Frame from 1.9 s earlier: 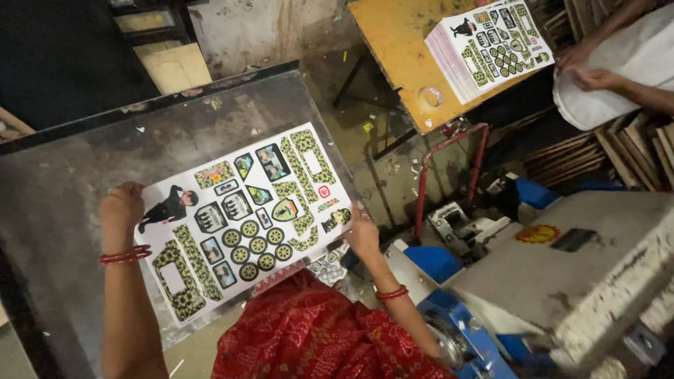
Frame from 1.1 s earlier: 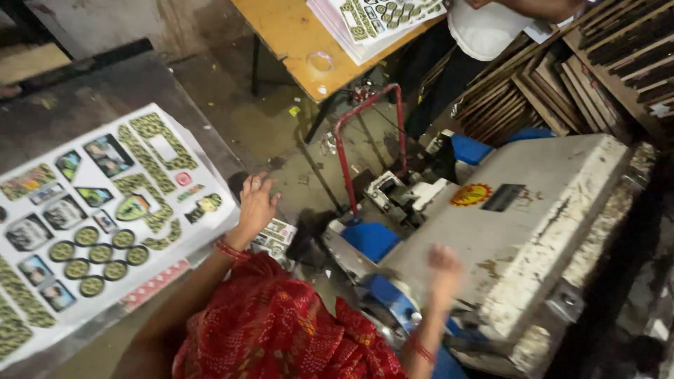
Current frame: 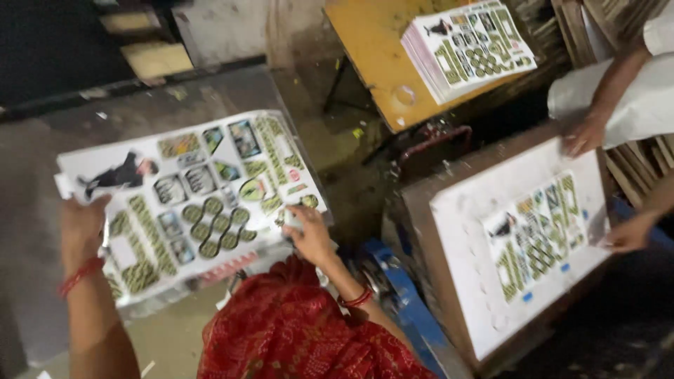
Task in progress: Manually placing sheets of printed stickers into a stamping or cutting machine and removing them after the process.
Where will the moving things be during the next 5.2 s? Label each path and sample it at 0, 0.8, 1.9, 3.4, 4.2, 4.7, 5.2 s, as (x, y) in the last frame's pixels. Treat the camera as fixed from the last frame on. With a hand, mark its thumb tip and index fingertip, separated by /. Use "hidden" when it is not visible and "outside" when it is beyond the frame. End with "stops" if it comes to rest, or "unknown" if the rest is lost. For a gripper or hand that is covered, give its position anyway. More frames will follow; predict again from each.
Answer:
camouflage sticker sheet: (195, 202) (181, 209) (184, 220) hidden hidden hidden hidden
camouflage sticker sheet: (537, 234) hidden (517, 253) (175, 213) (175, 213) (175, 213) hidden
camouflage sticker sheet: (474, 42) (474, 42) (474, 42) hidden (577, 275) (339, 212) (194, 210)
left hand: (110, 196)/(101, 197) (76, 173)/(71, 181) (405, 261)/(407, 250) (139, 172)/(122, 161) (394, 260)/(395, 250) (267, 192)/(263, 185) (82, 185)/(51, 174)
right hand: (284, 228)/(288, 207) (292, 226)/(308, 193) (450, 255)/(450, 251) (304, 240)/(316, 219) (556, 290)/(545, 290) (359, 255)/(362, 241) (289, 237)/(301, 193)

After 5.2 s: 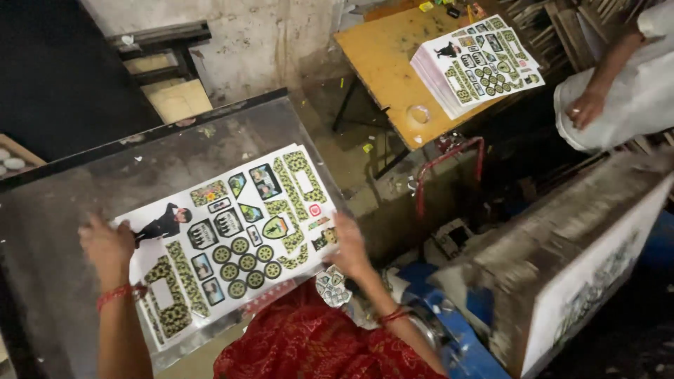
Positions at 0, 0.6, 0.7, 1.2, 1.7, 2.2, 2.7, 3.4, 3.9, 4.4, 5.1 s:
camouflage sticker sheet: (232, 240) (220, 249) (220, 249) (220, 249) (220, 249) hidden hidden hidden hidden hidden hidden
camouflage sticker sheet: (595, 290) hidden hidden hidden (595, 277) (270, 237) (229, 246) (245, 251) (245, 251) (245, 251) hidden
camouflage sticker sheet: (482, 61) (482, 61) (482, 61) (482, 61) (482, 61) (482, 61) hidden hidden (649, 306) (398, 219) (223, 245)
left hand: (129, 224)/(102, 216) (164, 209)/(155, 210) (216, 209)/(207, 201) (418, 249)/(417, 236) (460, 271)/(459, 265) (170, 221)/(164, 224) (131, 214)/(128, 212) (349, 220)/(347, 206) (447, 267)/(446, 256) (326, 214)/(310, 221) (115, 226)/(104, 216)
right hand: (324, 260)/(333, 216) (344, 262)/(354, 232) (361, 271)/(366, 248) outside (483, 274)/(497, 264) (344, 252)/(347, 230) (340, 256)/(345, 219) (456, 288)/(451, 285) (644, 310)/(626, 314) (398, 261)/(401, 247) (332, 256)/(338, 211)

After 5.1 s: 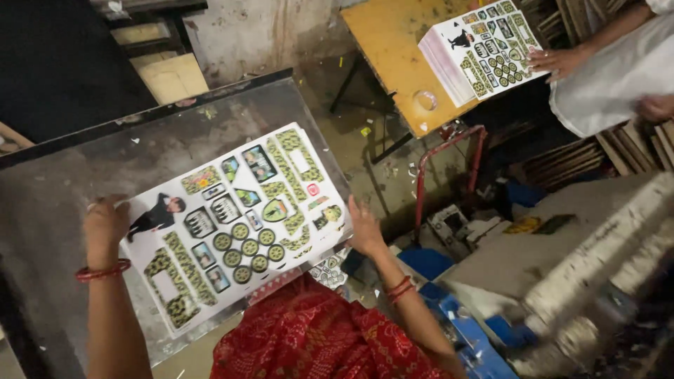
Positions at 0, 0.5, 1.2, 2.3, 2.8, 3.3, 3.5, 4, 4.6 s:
camouflage sticker sheet: (237, 226) (252, 239) (252, 239) hidden hidden hidden hidden hidden hidden
camouflage sticker sheet: hidden hidden hidden (225, 228) (239, 241) (239, 241) (239, 241) (239, 241) hidden
camouflage sticker sheet: (491, 51) (491, 51) (491, 51) (491, 51) hidden hidden hidden (604, 291) (243, 256)
left hand: (123, 205)/(111, 194) (197, 199)/(180, 193) (438, 254)/(435, 243) (264, 237)/(256, 230) (468, 371)/(474, 367) outside (519, 377)/(515, 372) (463, 289)/(463, 287) (141, 249)/(134, 243)
right hand: (343, 240)/(351, 195) (365, 256)/(374, 233) outside/(673, 341) (345, 214)/(345, 194) outside outside outside (499, 286)/(514, 275) (321, 261)/(319, 240)

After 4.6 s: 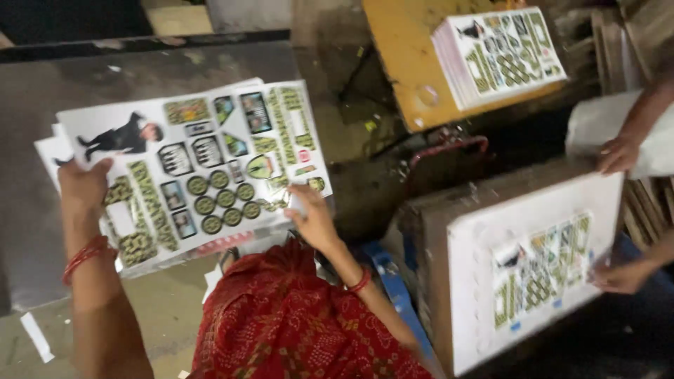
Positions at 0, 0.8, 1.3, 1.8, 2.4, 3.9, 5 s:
camouflage sticker sheet: (200, 168) (186, 179) (207, 190) (207, 190) hidden hidden hidden
camouflage sticker sheet: (542, 268) hidden hidden (547, 282) (216, 182) (206, 175) hidden
camouflage sticker sheet: (505, 51) (505, 51) (505, 51) (505, 51) (505, 51) hidden (194, 173)
left hand: (110, 160)/(104, 154) (89, 132)/(82, 130) (280, 167)/(278, 151) (391, 245)/(396, 238) (129, 160)/(108, 158) (361, 216)/(362, 202) (85, 144)/(77, 146)
right hand: (286, 208)/(288, 188) (302, 213)/(318, 187) (494, 308)/(485, 306) (475, 260)/(487, 270) (296, 211)/(302, 194) outside (268, 215)/(275, 189)

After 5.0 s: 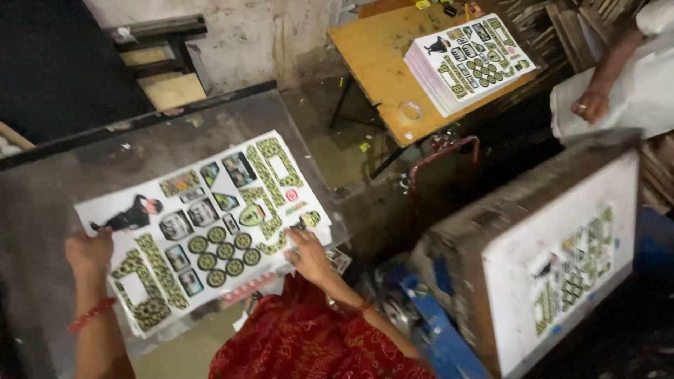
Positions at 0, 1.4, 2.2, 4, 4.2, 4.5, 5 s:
camouflage sticker sheet: (205, 232) (169, 227) (169, 227) hidden hidden hidden hidden
camouflage sticker sheet: (574, 268) hidden (326, 202) (191, 244) (191, 244) (191, 244) hidden
camouflage sticker sheet: (476, 57) (476, 57) (476, 57) (605, 315) (553, 284) (368, 216) (191, 251)
left hand: (107, 227)/(99, 231) (385, 252)/(386, 236) (245, 202)/(246, 194) (413, 279)/(413, 267) (425, 288)/(424, 279) (291, 216)/(287, 221) (90, 239)/(63, 235)
right hand: (286, 257)/(288, 231) outside/(673, 361) (383, 257)/(385, 242) (586, 322)/(604, 318) (497, 279)/(503, 282) (369, 276)/(371, 261) (289, 268)/(298, 228)

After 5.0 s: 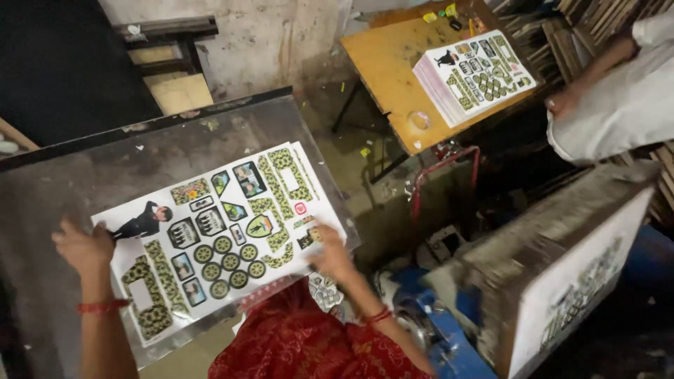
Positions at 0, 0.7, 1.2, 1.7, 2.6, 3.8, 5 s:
camouflage sticker sheet: (581, 295) hidden hidden (564, 271) (207, 229) (232, 244) hidden
camouflage sticker sheet: (480, 69) (480, 69) (480, 69) (480, 69) hidden hidden (222, 239)
left hand: (106, 223)/(78, 218) (169, 203)/(154, 194) (392, 238)/(391, 225) (431, 270)/(431, 257) (97, 200)/(85, 191) (412, 258)/(412, 246) (110, 214)/(85, 199)
right hand: (309, 257)/(319, 217) (350, 264)/(360, 241) outside (466, 268)/(467, 261) (311, 251)/(325, 204) outside (318, 268)/(324, 217)

